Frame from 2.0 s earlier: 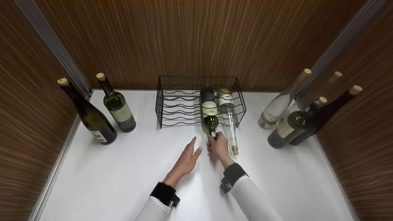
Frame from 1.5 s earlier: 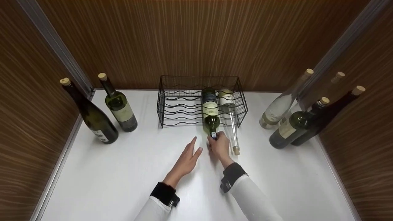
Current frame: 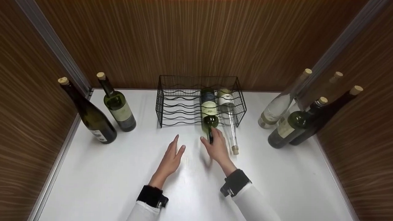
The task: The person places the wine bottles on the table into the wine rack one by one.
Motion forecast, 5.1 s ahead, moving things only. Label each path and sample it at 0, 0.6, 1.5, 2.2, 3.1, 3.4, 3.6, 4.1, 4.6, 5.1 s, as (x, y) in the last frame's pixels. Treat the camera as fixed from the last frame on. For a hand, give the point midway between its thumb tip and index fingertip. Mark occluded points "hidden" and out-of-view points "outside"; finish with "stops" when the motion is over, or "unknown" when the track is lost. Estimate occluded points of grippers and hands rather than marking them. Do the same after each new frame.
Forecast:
tall tapered olive-green wine bottle with white label: (92, 117) (92, 117) (92, 117) (92, 117) (93, 117) (92, 117) (92, 117) (91, 121) (93, 125) (102, 129)
left hand: (184, 138) (167, 136) (137, 136) (106, 138) (101, 122) (99, 118) (100, 118) (99, 121) (102, 124) (110, 129)
right hand: (210, 130) (201, 132) (188, 134) (180, 137) (171, 140) stops

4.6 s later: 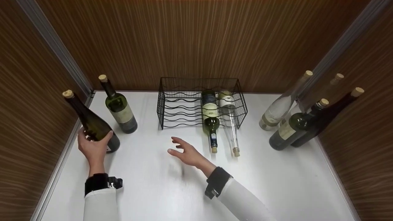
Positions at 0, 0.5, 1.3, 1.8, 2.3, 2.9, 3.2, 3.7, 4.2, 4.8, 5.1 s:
tall tapered olive-green wine bottle with white label: (95, 127) (103, 131) (134, 134) (142, 139) (145, 144) (151, 148) (154, 149) (157, 152) (163, 152) (171, 148) (178, 145)
left hand: (103, 126) (111, 130) (134, 135) (141, 138) (145, 143) (152, 145) (156, 148) (159, 150) (162, 149) (164, 146) (165, 146)
right hand: (173, 142) (174, 140) (180, 133) (185, 128) (184, 132) (179, 149) (182, 154) (185, 159) (190, 163) (198, 161) (204, 160)

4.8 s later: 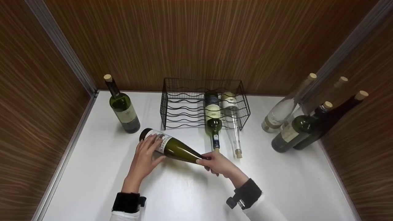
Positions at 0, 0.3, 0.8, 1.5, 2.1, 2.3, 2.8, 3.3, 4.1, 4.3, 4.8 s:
tall tapered olive-green wine bottle with white label: (174, 148) (181, 146) (190, 144) (197, 137) (195, 130) (195, 128) (192, 126) (193, 123) (195, 120) stops
right hand: (201, 162) (206, 161) (215, 158) (219, 155) (212, 155) (209, 154) (201, 150) (199, 147) (198, 143) stops

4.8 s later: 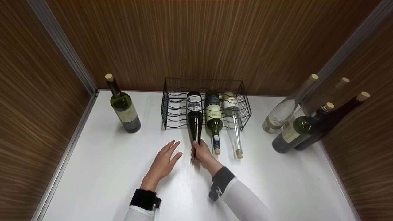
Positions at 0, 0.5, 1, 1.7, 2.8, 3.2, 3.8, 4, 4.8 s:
right hand: (197, 141) (197, 139) (197, 138) (196, 138) (203, 135) (199, 139) (188, 140) (186, 140) (178, 139)

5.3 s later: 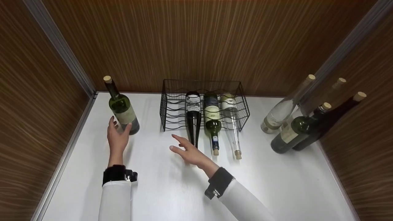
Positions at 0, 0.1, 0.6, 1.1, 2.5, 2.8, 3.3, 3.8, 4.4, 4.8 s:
green wine bottle with cream and grey label: (123, 111) (123, 111) (123, 111) (124, 113) (127, 119) (127, 121) (133, 124) (143, 129) (150, 137) (150, 139)
left hand: (125, 118) (126, 117) (124, 110) (125, 111) (132, 115) (132, 117) (139, 121) (148, 127) (157, 135) (159, 138)
right hand: (175, 139) (174, 139) (172, 140) (173, 142) (175, 143) (176, 142) (181, 140) (187, 134) (187, 131) (182, 140)

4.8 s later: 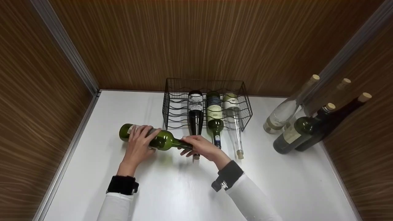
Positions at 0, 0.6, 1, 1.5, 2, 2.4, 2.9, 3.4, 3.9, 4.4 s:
green wine bottle with cream and grey label: (152, 138) (158, 141) (160, 141) (167, 136) (171, 141) (177, 144) (189, 142) (191, 139) (187, 135) (185, 132)
left hand: (161, 137) (167, 142) (169, 142) (165, 135) (150, 131) (157, 132) (164, 135) stops
right hand: (184, 139) (181, 152) (184, 153) (189, 150) (191, 153) (198, 157) (209, 155) (208, 155) (201, 154) (193, 150)

